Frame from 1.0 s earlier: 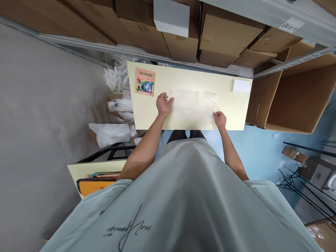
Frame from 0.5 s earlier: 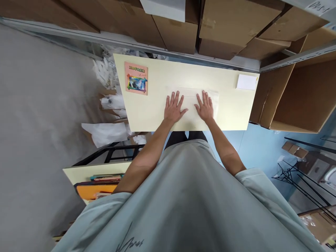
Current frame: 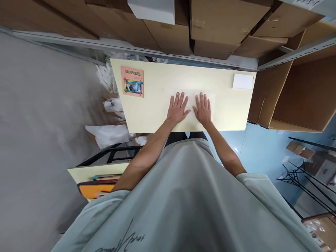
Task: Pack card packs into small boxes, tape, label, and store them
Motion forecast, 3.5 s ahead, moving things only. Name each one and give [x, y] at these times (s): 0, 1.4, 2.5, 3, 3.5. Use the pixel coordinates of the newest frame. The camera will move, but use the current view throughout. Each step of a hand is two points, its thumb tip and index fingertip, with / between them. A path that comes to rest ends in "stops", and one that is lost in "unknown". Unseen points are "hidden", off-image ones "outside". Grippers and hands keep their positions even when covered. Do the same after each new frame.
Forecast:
pink card pack: [133, 82] [133, 83] [177, 107] [177, 107] [180, 106]
left hand: [191, 109]/[186, 97] [131, 88]/[126, 82] [172, 111]/[173, 110] [167, 110]/[166, 109] [175, 110]/[171, 105]
right hand: [195, 106]/[198, 96] [139, 101]/[139, 93] [181, 106]/[183, 107] [180, 113]/[180, 108] [179, 112]/[179, 109]

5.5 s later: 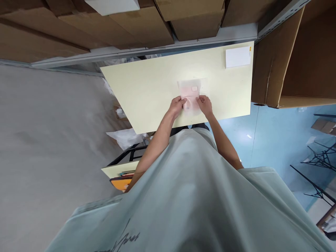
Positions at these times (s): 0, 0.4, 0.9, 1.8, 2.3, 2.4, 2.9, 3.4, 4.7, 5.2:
white translucent wrapping sheet: [192, 96] [191, 98] [193, 99] [205, 98] [166, 101] [156, 102] [119, 94] [118, 85] stops
pink card pack: [191, 97] [190, 98] [193, 99] [205, 99] [166, 103] [155, 103] [118, 97] [117, 87] stops
left hand: [188, 99]/[187, 99] [185, 100]/[183, 99] [188, 102]/[186, 100] [204, 99]/[200, 101] [159, 108]/[158, 103] [149, 110]/[148, 105] [112, 103]/[112, 98] [113, 94]/[111, 90] [118, 245]/[121, 236] outside/[152, 249]
right hand: [195, 97]/[197, 98] [196, 98]/[195, 100] [200, 100]/[199, 97] [211, 100]/[211, 98] [175, 103]/[176, 97] [165, 104]/[166, 96] [129, 97]/[132, 91] [126, 89]/[132, 85] [116, 223]/[121, 208] [146, 243]/[147, 232]

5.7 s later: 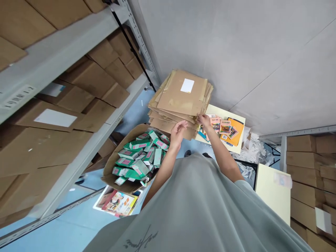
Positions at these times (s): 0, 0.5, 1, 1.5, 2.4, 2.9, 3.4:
small brown cardboard box: [188, 92] [197, 92] [259, 147] [292, 208] [298, 223] [304, 229] [303, 228]
left hand: [187, 124]/[184, 122] [177, 112]/[173, 112] [248, 141]/[244, 137] [300, 196]/[296, 187] [304, 209]/[304, 204] [302, 209]/[306, 210] [307, 227]/[303, 221]

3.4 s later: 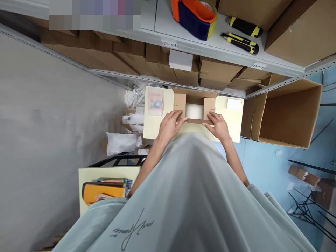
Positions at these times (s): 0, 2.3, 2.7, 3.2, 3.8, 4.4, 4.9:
small brown cardboard box: [194, 107] hidden [195, 111] [194, 118] [194, 123] [195, 114] [195, 114]

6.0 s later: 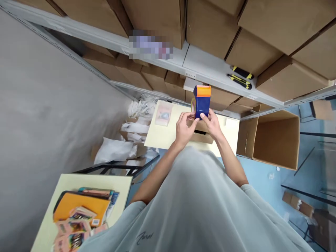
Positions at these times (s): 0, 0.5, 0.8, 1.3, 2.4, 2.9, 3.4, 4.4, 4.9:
small brown cardboard box: [202, 135] [202, 135] [202, 135] [202, 135] [202, 135] [202, 135] [202, 135] [208, 127] [209, 127]
orange and blue tape dispenser: [202, 102] [203, 124] [199, 133] [200, 137] [204, 131] [201, 129] [201, 131] [222, 133] [228, 135]
left hand: [198, 118]/[195, 115] [196, 133]/[194, 129] [192, 120]/[189, 117] [193, 126]/[191, 127] [183, 125]/[182, 127] [181, 123]/[179, 125] [183, 124]/[180, 122] [199, 134]/[192, 121] [201, 131]/[192, 120]
right hand: [202, 111]/[200, 107] [198, 131]/[194, 127] [197, 141]/[195, 136] [199, 142]/[199, 144] [200, 134]/[209, 135] [198, 131]/[207, 132] [197, 132]/[206, 133] [220, 135]/[225, 135] [225, 133]/[230, 135]

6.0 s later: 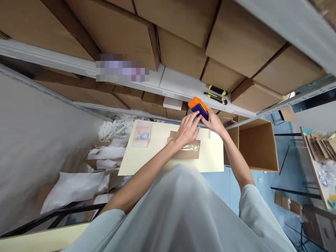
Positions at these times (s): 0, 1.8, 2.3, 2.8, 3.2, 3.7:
orange and blue tape dispenser: [199, 109] [184, 83] stops
left hand: [199, 127]/[203, 115] [168, 146]/[167, 144] [166, 156]/[167, 154] [160, 138]/[166, 140] [165, 149]/[164, 150] [175, 155]/[177, 143]
right hand: [200, 116]/[202, 113] [198, 148]/[197, 146] [195, 156]/[197, 157] [206, 144]/[200, 141] [202, 150]/[196, 151] [191, 156]/[190, 146]

